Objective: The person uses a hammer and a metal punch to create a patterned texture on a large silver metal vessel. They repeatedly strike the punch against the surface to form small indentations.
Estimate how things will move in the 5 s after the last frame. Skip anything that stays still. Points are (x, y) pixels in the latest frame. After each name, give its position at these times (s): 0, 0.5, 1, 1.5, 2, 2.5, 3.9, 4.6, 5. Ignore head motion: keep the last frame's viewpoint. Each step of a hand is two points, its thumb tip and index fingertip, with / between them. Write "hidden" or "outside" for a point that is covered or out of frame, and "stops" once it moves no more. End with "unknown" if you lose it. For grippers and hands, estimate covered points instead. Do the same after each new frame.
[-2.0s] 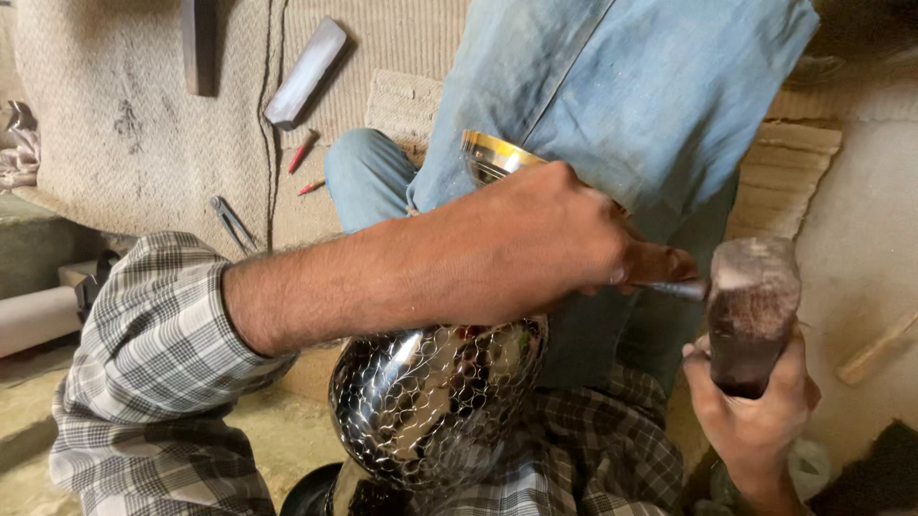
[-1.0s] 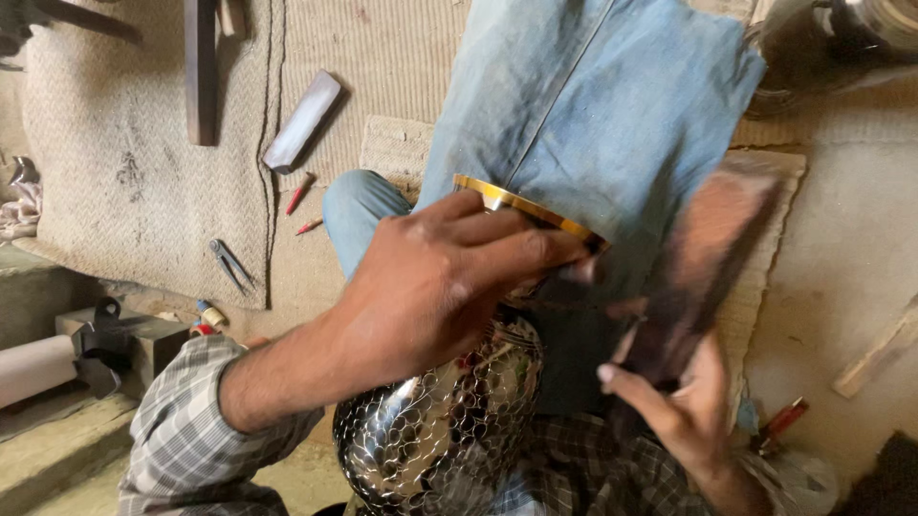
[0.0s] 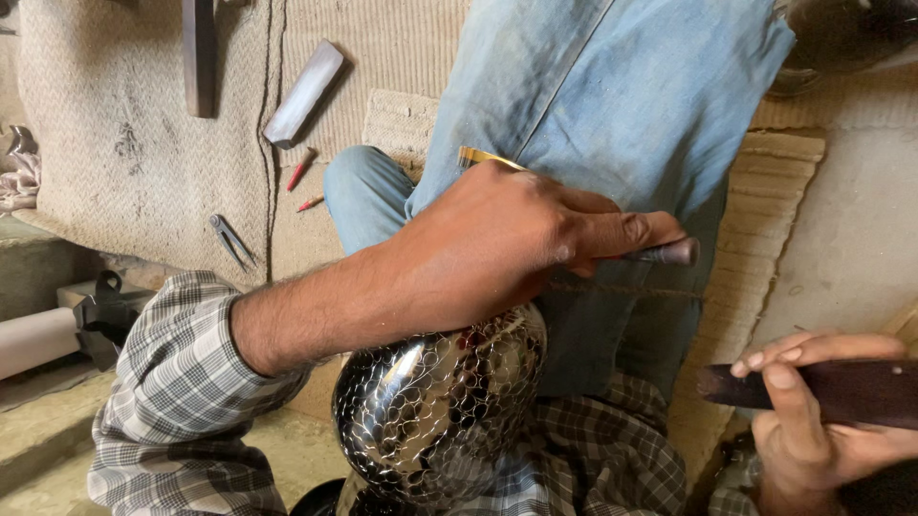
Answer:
wooden mallet block: (825, 390) (850, 333) (852, 210) (894, 133) (785, 133) (803, 120) (872, 329) (878, 375) (826, 234)
metal punch with red band: (648, 254) (642, 237) (618, 228) (566, 219) (569, 218) (554, 218) (644, 261) (613, 241) (604, 230)
left hand: (569, 242)/(683, 229) (565, 253)/(675, 197) (580, 252)/(657, 182) (547, 250)/(570, 186) (558, 247)/(577, 188) (550, 256)/(538, 199) (600, 271)/(690, 225) (577, 270)/(656, 218) (581, 257)/(644, 193)
right hand: (775, 348)/(823, 360) (775, 322)/(836, 290) (758, 298)/(799, 275) (815, 235)/(848, 218) (829, 237)/(860, 236) (833, 251)/(855, 253) (768, 343)/(798, 350) (840, 353)/(882, 360) (813, 299)/(849, 286)

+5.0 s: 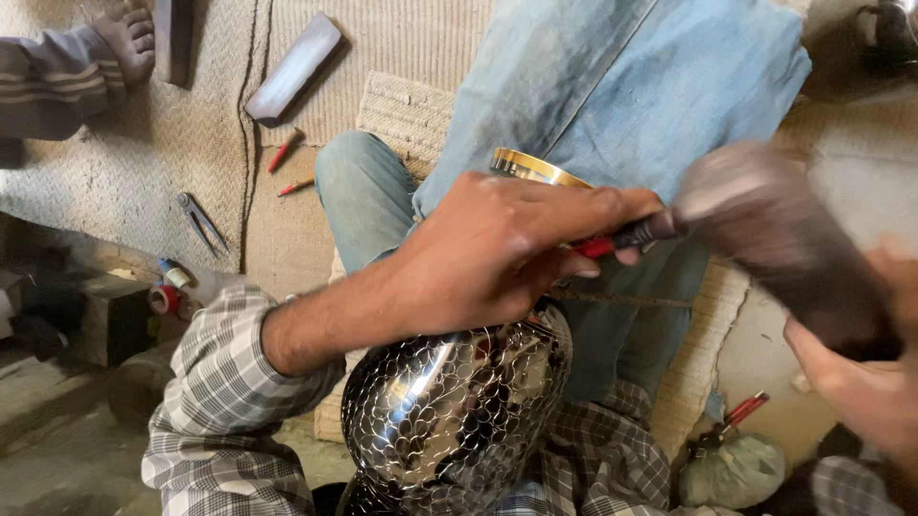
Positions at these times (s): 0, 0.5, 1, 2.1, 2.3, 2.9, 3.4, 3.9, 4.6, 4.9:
wooden mallet block: (796, 251) (806, 376) (805, 356) (824, 355) (828, 348) (780, 373) (861, 437) (872, 379) (820, 165) (852, 134)
metal punch with red band: (617, 241) (647, 235) (684, 262) (676, 284) (676, 283) (663, 315) (666, 316) (671, 275) (635, 205) (615, 200)
left hand: (588, 265)/(663, 207) (635, 251)/(707, 208) (635, 249)/(746, 234) (650, 277)/(749, 262) (648, 287)/(748, 274) (634, 298)/(673, 331) (631, 305)/(722, 340) (632, 264)/(740, 257) (598, 234)/(668, 156) (575, 234)/(630, 160)
right hand: (780, 311)/(813, 301) (692, 341)/(774, 335) (680, 352)/(811, 328) (709, 352)/(804, 344) (707, 349)/(794, 342) (730, 350)/(835, 374) (759, 346)/(783, 363) (786, 336)/(886, 332) (844, 274)/(866, 249) (847, 265)/(863, 204)

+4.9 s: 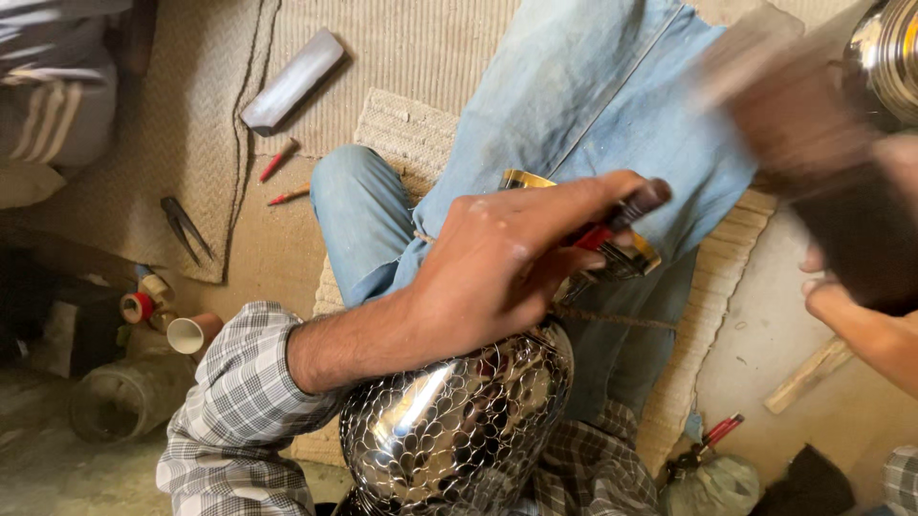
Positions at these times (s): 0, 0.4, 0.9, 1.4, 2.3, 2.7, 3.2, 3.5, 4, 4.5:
wooden mallet block: (818, 172) (833, 204) (856, 250) (832, 420) (776, 377) (854, 473) (776, 387) (869, 375) (881, 370) (821, 190)
metal punch with red band: (610, 224) (581, 213) (646, 260) (661, 277) (659, 328) (648, 358) (652, 327) (629, 251) (639, 273) (603, 206)
left hand: (569, 254)/(626, 186) (581, 253)/(585, 175) (623, 277)/(682, 225) (623, 287)/(744, 257) (616, 332)/(726, 329) (603, 337)/(701, 393) (590, 308)/(682, 332) (613, 278)/(677, 220) (599, 275)/(688, 250) (593, 252)/(616, 161)
right hand: (814, 293)/(828, 237) (829, 273)/(836, 221) (775, 322)/(830, 280) (774, 390)/(817, 409) (727, 386)/(758, 392) (763, 403)/(801, 413) (777, 381)/(816, 396) (793, 380)/(896, 366) (832, 348)/(861, 350) (828, 280)/(852, 266)

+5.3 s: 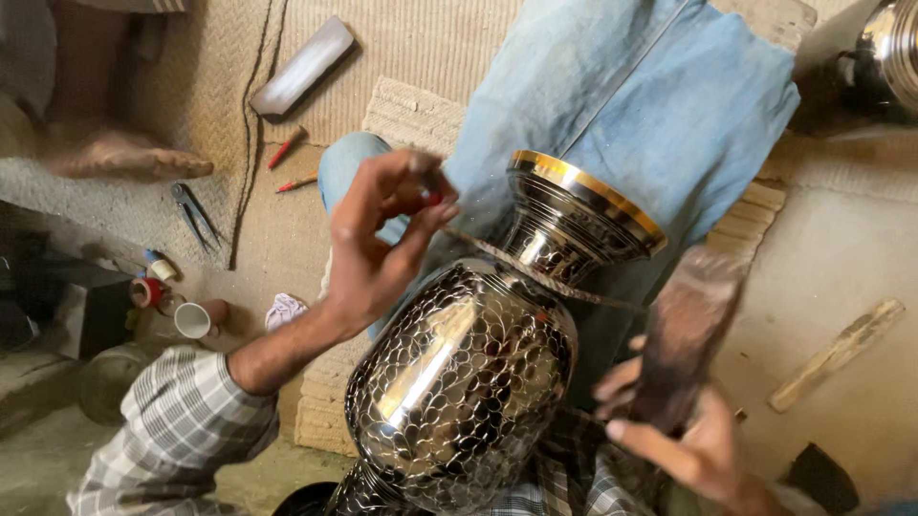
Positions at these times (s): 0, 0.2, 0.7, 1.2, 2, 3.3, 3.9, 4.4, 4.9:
wooden mallet block: (686, 341) (635, 414) (541, 493) (522, 482) (557, 377) (779, 362) (787, 432) (755, 320) (816, 306)
metal punch with red band: (430, 191) (389, 221) (417, 210) (411, 191) (423, 202) (655, 267) (659, 279) (668, 275) (669, 262)
left hand: (449, 206)/(433, 163) (413, 240)/(393, 201) (429, 235)/(429, 189) (418, 219)/(419, 167) (431, 222)/(436, 183) (608, 282)/(716, 250) (607, 298)/(726, 265) (628, 281)/(718, 260) (626, 256)/(737, 238)
right hand: (625, 433)/(630, 371) (576, 470)/(575, 393) (550, 497)/(518, 444) (562, 501)/(532, 445) (585, 444)/(579, 380) (662, 368)/(732, 353) (745, 411)/(865, 426) (703, 354)/(780, 342) (718, 347)/(789, 319)

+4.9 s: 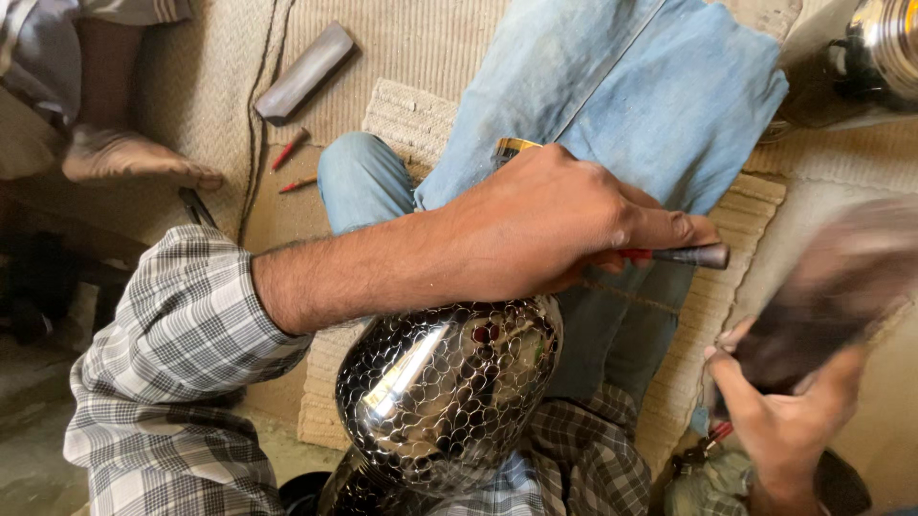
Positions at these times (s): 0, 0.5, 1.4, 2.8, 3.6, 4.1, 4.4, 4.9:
wooden mallet block: (821, 301) (818, 293) (861, 353) (766, 400) (802, 268) (750, 222) (805, 178) (752, 273)
metal punch with red band: (663, 254) (661, 248) (641, 277) (655, 271) (658, 245) (591, 214) (588, 217) (623, 237)
left hand: (621, 249)/(729, 227) (577, 258)/(717, 223) (572, 250)/(687, 261) (580, 255)/(699, 239) (540, 256)/(666, 212) (568, 243)/(598, 185) (567, 241)/(596, 188) (592, 248)/(664, 213)
right hand: (722, 344)/(793, 315) (724, 332)/(835, 290) (753, 343)/(837, 316) (692, 378)/(836, 386) (721, 339)/(813, 276) (763, 311)/(779, 308) (768, 305)/(786, 303) (740, 339)/(768, 338)

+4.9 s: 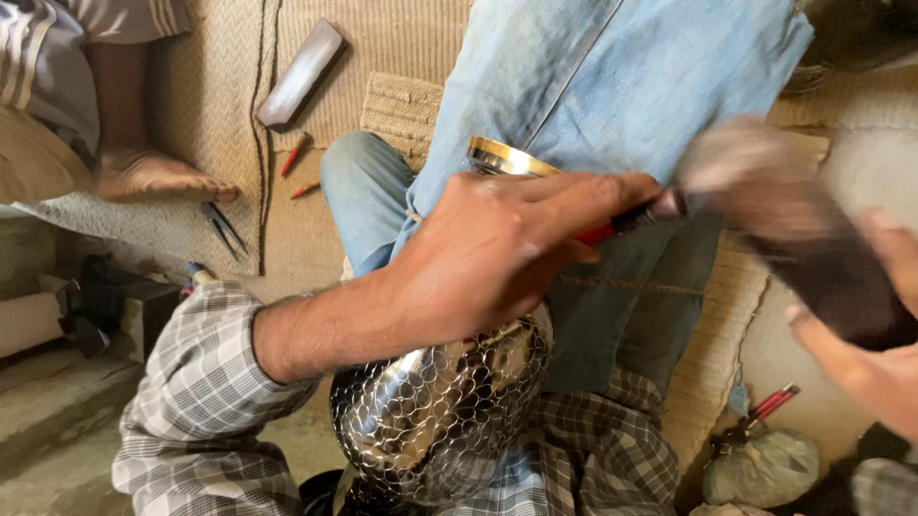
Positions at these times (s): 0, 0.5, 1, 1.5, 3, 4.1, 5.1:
wooden mallet block: (796, 236) (814, 307) (781, 306) (790, 298) (824, 142) (874, 277) (886, 182)
metal punch with red band: (624, 222) (661, 278) (650, 243) (667, 255) (597, 205) (644, 249) (611, 211)
left hand: (594, 235)/(665, 194) (589, 281)/(689, 246) (602, 256)/(692, 217) (580, 250)/(719, 208) (578, 237)/(610, 174) (574, 252)/(697, 231) (584, 244)/(630, 169)
right hand: (784, 308)/(816, 307) (704, 350)/(805, 296) (702, 347)/(785, 317) (745, 339)/(789, 331) (833, 208)/(864, 218) (788, 338)/(897, 281) (860, 304)/(863, 266)

